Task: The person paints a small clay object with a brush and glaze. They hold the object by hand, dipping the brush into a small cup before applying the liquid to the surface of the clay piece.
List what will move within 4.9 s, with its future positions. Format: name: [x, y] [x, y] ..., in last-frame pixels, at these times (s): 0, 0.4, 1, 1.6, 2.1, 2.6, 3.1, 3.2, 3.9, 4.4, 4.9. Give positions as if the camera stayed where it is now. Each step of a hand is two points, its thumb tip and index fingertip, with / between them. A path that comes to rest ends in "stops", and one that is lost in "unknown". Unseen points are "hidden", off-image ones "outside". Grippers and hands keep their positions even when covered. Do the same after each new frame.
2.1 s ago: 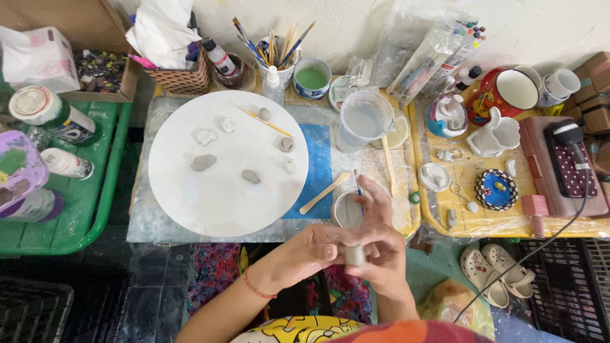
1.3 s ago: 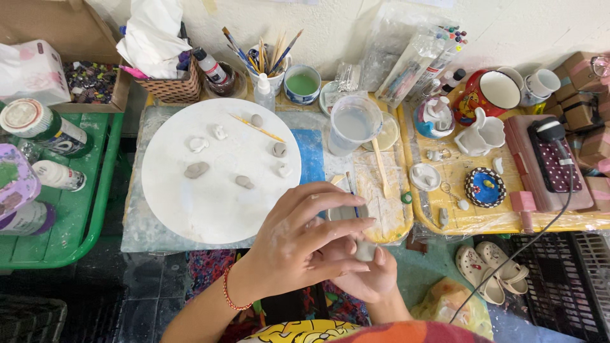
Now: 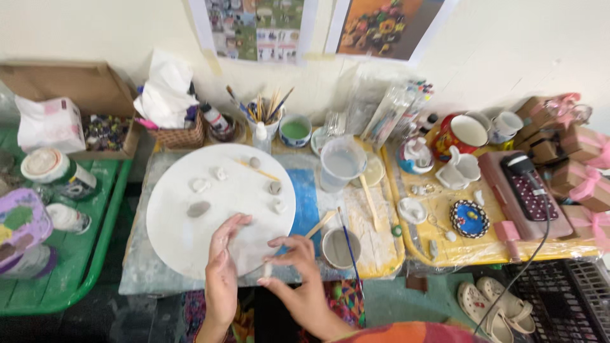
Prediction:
small grey clay block: [267, 271] [251, 261] [282, 211] [273, 216] [288, 231] [296, 232] [291, 227] [288, 229] [273, 213] [269, 217] [290, 238]
left hand: [225, 250]/[239, 215] [222, 249]/[233, 222] [251, 203]/[266, 178] [271, 222]/[274, 210] [278, 228]/[293, 228] [287, 236]/[297, 232] [285, 237]/[286, 214] [281, 236]/[275, 207] [242, 202]/[235, 181] [251, 204]/[247, 185] [292, 257]/[285, 226]
right hand: [260, 282]/[268, 262] [243, 273]/[252, 255] [272, 220]/[285, 206] [272, 228]/[285, 211] [290, 240]/[294, 219] [292, 242]/[296, 221] [291, 241]/[297, 213] [289, 242]/[293, 220] [274, 221]/[275, 204] [271, 224]/[271, 206] [296, 245]/[297, 238]

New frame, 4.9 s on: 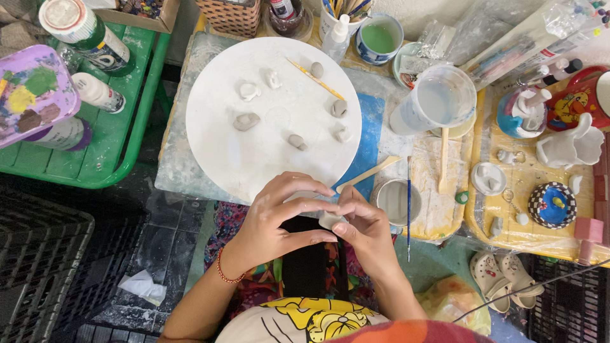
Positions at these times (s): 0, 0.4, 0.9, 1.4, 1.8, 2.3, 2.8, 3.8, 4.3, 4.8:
small grey clay block: [331, 220] [331, 231] [336, 238] [337, 243] [337, 241] [340, 214] [369, 242] [372, 235] [365, 212] [364, 206]
left hand: [333, 241]/[334, 209] [332, 243]/[337, 219] [337, 246]/[341, 230] [340, 254]/[341, 234] [336, 250]/[341, 231] [344, 230]/[343, 189] [366, 250]/[374, 237] [370, 248]/[374, 206] [359, 221]/[361, 212] [356, 211]/[364, 204]
right hand: [333, 227]/[333, 219] [326, 241]/[330, 231] [331, 245]/[341, 242] [335, 257]/[340, 242] [339, 264]/[338, 235] [405, 234]/[404, 230] [361, 256]/[366, 240] [373, 244]/[373, 227] [403, 226]/[415, 198] [416, 221]/[412, 210]

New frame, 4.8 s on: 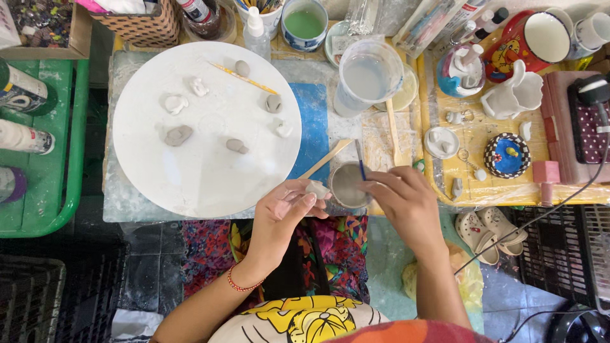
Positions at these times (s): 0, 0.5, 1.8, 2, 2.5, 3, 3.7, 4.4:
small grey clay block: [317, 191] [325, 200] [321, 212] [320, 212] [323, 212] stops
blue-handled paintbrush: [364, 177] [425, 214] [427, 214] [421, 213] [430, 215] [421, 231] [421, 217] [425, 206]
left hand: [310, 198]/[318, 189] [319, 208]/[326, 196] [318, 225]/[319, 209] [317, 225]/[319, 211] [317, 224]/[319, 210] [317, 222]/[319, 205] [317, 220]/[320, 205] [320, 222]/[328, 202]
right hand: [373, 194]/[366, 185] [424, 218]/[417, 214] [424, 215]/[419, 210] [416, 212]/[416, 205] [426, 215]/[422, 211] [408, 232]/[412, 221] [417, 216]/[417, 209] [429, 206]/[426, 203]

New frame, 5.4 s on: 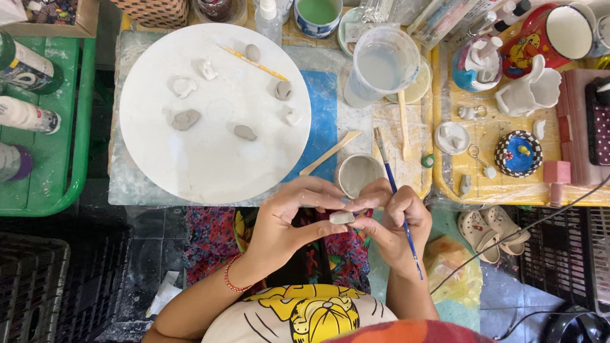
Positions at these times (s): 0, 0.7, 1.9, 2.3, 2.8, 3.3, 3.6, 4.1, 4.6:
blue-handled paintbrush: [398, 203] [403, 204] [391, 212] [445, 249] [421, 259] [406, 272] [410, 273] [421, 274] [404, 276]
left hand: [340, 229]/[339, 204] [338, 230]/[345, 206] [341, 237]/[348, 213] [327, 228]/[341, 205] [333, 228]/[343, 208] [335, 224]/[339, 204] [333, 222]/[336, 204] [337, 217]/[338, 201] [331, 218]/[335, 198]
right hand: [352, 221]/[394, 218] [355, 226]/[393, 221] [430, 232]/[375, 204] [470, 261]/[437, 246] [424, 261]/[411, 244] [407, 270]/[401, 252] [409, 276]/[407, 253] [426, 280]/[416, 252] [411, 272]/[409, 256]

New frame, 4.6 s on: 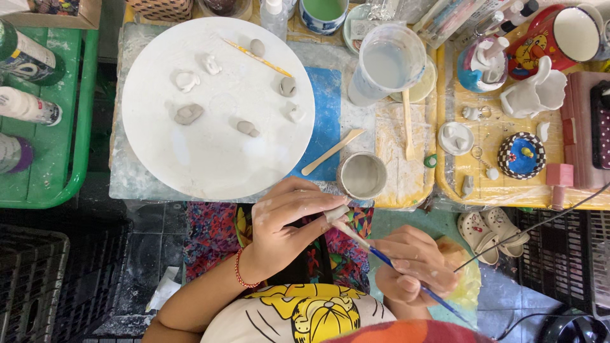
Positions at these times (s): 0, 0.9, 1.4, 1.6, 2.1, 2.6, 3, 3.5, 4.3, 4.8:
small grey clay block: [336, 212] [334, 208] [334, 208] [334, 206] [335, 206] [337, 208] [333, 204] [339, 208] [322, 217] [331, 227]
blue-handled paintbrush: [405, 276] [392, 275] [392, 276] [390, 275] [400, 263] [421, 248] [453, 248] [429, 223] [406, 242] [416, 242]
left hand: [332, 217]/[337, 198] [329, 213]/[336, 193] [328, 210]/[335, 192] [331, 209]/[334, 192] [330, 208]/[335, 190] [330, 213]/[338, 194] [335, 215]/[337, 195] [330, 212]/[353, 206] [331, 227]/[332, 212] [334, 233]/[330, 217]
right hand: [413, 273]/[410, 256] [377, 250]/[390, 258] [382, 252]/[392, 257] [375, 254]/[388, 256] [414, 265]/[415, 252] [422, 240]/[425, 231] [464, 240]/[454, 229] [432, 224]/[432, 217] [407, 244]/[413, 232] [414, 240]/[416, 234]

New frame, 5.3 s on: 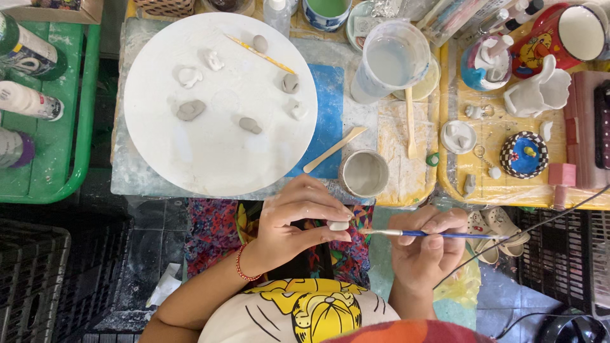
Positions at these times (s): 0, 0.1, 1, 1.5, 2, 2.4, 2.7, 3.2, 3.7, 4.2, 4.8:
small grey clay block: [338, 225] [339, 226] [343, 226] [343, 225] [343, 226] [343, 224] [344, 227] [345, 230] [348, 232] stops
blue-handled paintbrush: [434, 234] [434, 238] [439, 249] [443, 260] [440, 253] [441, 241] [458, 239] [442, 244] [451, 243] [458, 244] [445, 231]
left hand: [347, 240]/[342, 217] [346, 238]/[343, 219] [341, 228]/[346, 215] [338, 224]/[347, 213] [338, 225]/[346, 213] [340, 225]/[345, 204] [340, 225]/[344, 208] [347, 228]/[346, 214] [350, 233]/[346, 220] [345, 229]/[341, 218] [349, 235]/[349, 223]
right hand: [434, 237]/[432, 231] [433, 240]/[433, 230] [433, 247]/[436, 239] [432, 257]/[438, 247] [425, 253]/[434, 240] [427, 236]/[427, 231] [442, 228]/[444, 229] [419, 237]/[431, 229] [442, 238]/[450, 231] [445, 235]/[453, 235] [422, 224]/[430, 224]

